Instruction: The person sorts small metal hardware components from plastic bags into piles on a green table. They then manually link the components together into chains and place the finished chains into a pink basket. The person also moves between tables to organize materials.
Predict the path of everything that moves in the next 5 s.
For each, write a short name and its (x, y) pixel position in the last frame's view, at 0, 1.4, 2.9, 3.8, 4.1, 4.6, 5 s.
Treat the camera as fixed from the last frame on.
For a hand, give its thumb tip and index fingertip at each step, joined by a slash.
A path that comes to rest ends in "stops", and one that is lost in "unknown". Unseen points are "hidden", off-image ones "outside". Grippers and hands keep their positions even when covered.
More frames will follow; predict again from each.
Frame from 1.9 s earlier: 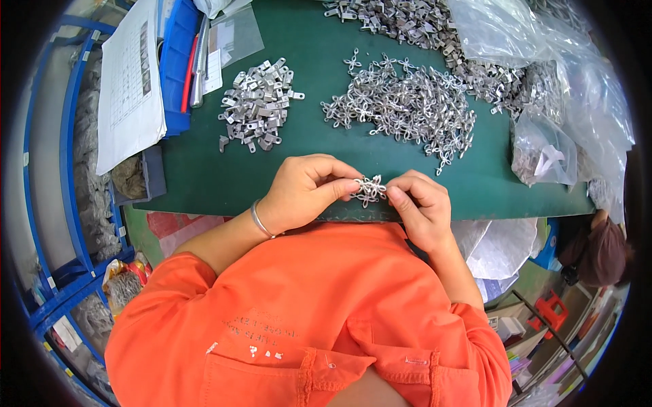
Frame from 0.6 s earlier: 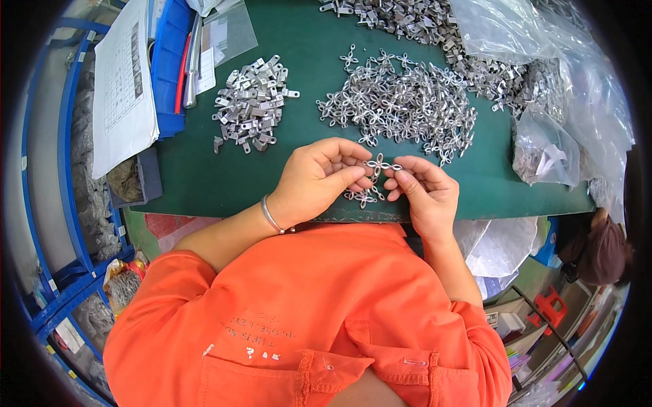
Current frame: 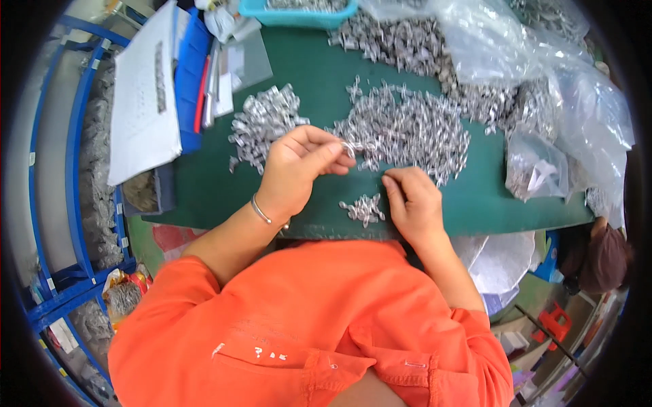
silver flower-shaped metal link: hidden hidden (383, 173) (376, 185) (373, 189) (350, 195) hidden
silver flower-shaped metal link: hidden hidden hidden (375, 156) (375, 156) (373, 155) (373, 177)
left hand: (334, 141)/(339, 140) (365, 177)/(375, 174) (357, 189)/(358, 177) (358, 185)/(361, 172) (353, 186)/(356, 178) (337, 191)/(344, 187) (362, 194)/(359, 173)
right hand: (389, 179)/(392, 176) (401, 193)/(398, 184) (390, 181)/(394, 178) (398, 196)/(407, 187) (395, 198)/(401, 198) (385, 164)/(387, 155) (383, 185)/(387, 177)

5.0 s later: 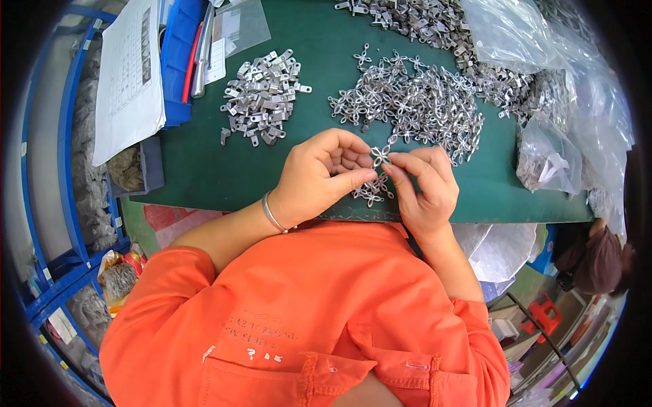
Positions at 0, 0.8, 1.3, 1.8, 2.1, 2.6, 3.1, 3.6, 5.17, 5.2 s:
silver flower-shaped metal link: (381, 156) (376, 162) (350, 173) hidden hidden hidden hidden hidden hidden hidden
silver flower-shaped metal link: hidden hidden (371, 116) (384, 160) (385, 160) (379, 171) (367, 173) hidden hidden hidden
silver flower-shaped metal link: hidden hidden hidden hidden hidden hidden (406, 137) (401, 139) (369, 174) (370, 175)
left hand: (367, 174)/(364, 149) (355, 162)/(363, 160) (334, 167)/(338, 161) (362, 163)/(368, 153) (357, 161)/(366, 153) (355, 169)/(360, 165) (339, 171)/(347, 172) (357, 165)/(366, 154) (351, 173)/(356, 171) (349, 174)/(355, 172)
right hand: (390, 164)/(396, 156) (393, 168)/(401, 158) (386, 122)/(388, 110) (398, 160)/(397, 157) (401, 167)/(402, 160) (405, 176)/(409, 173) (413, 147)/(419, 146) (416, 147)/(419, 141) (401, 162)/(405, 158) (399, 156)/(405, 152)

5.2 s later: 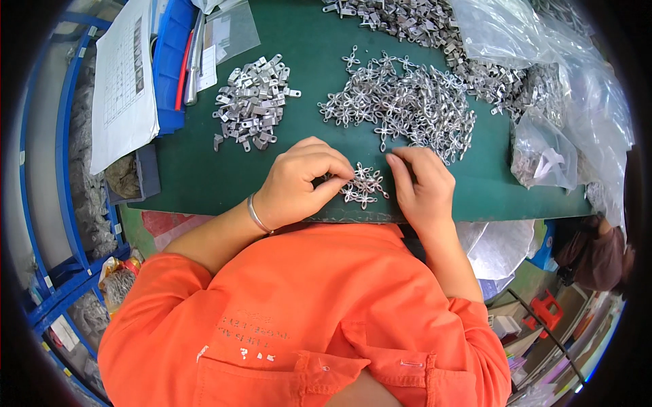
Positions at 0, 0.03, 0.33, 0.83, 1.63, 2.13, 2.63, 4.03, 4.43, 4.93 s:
silver flower-shaped metal link: (384, 132) (384, 132) (380, 139) (369, 166) (366, 178) hidden hidden hidden hidden hidden
silver flower-shaped metal link: hidden hidden hidden hidden hidden (409, 130) (375, 165) (348, 175) (349, 176) hidden
left hand: (342, 175)/(347, 173) (341, 176)/(346, 175) (342, 175)/(349, 165) (354, 158)/(359, 152) (346, 174)/(351, 167) (336, 168)/(339, 161) (355, 163)/(367, 151) (331, 173)/(334, 169) (334, 166)/(338, 162) (348, 167)/(353, 156)
right hand: (392, 163)/(396, 159) (391, 157)/(396, 153) (393, 155)/(398, 151) (386, 179)/(392, 169) (385, 186)/(387, 181) (415, 143)/(420, 144) (393, 177)/(397, 169) (418, 152)/(428, 144) (421, 154)/(429, 142) (425, 154)/(434, 149)

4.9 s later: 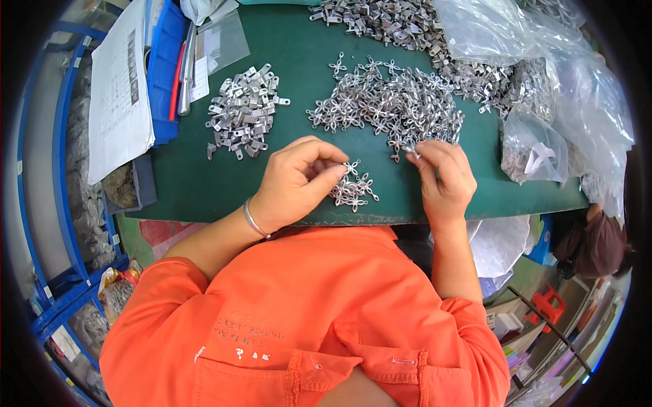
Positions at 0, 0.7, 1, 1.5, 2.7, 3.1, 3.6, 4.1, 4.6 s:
silver flower-shaped metal link: (411, 151) (380, 162) hidden hidden hidden hidden hidden hidden hidden
silver flower-shaped metal link: hidden hidden hidden (401, 144) (368, 173) (367, 172) (366, 171) (365, 174) (358, 175)
left hand: (338, 171)/(343, 160) (366, 152)/(371, 145) outside (365, 111)/(368, 92) (345, 161)/(353, 155) (346, 168)/(353, 155) (347, 163)/(352, 154) (348, 166)/(352, 156) (347, 175)/(353, 169)
right hand: (414, 156)/(421, 151) (396, 170)/(398, 163) (397, 157)/(410, 148) (408, 153)/(413, 148) (388, 181)/(398, 167) (389, 180)/(404, 169) (387, 183)/(402, 170) (384, 184)/(390, 172) (401, 189)/(405, 186)

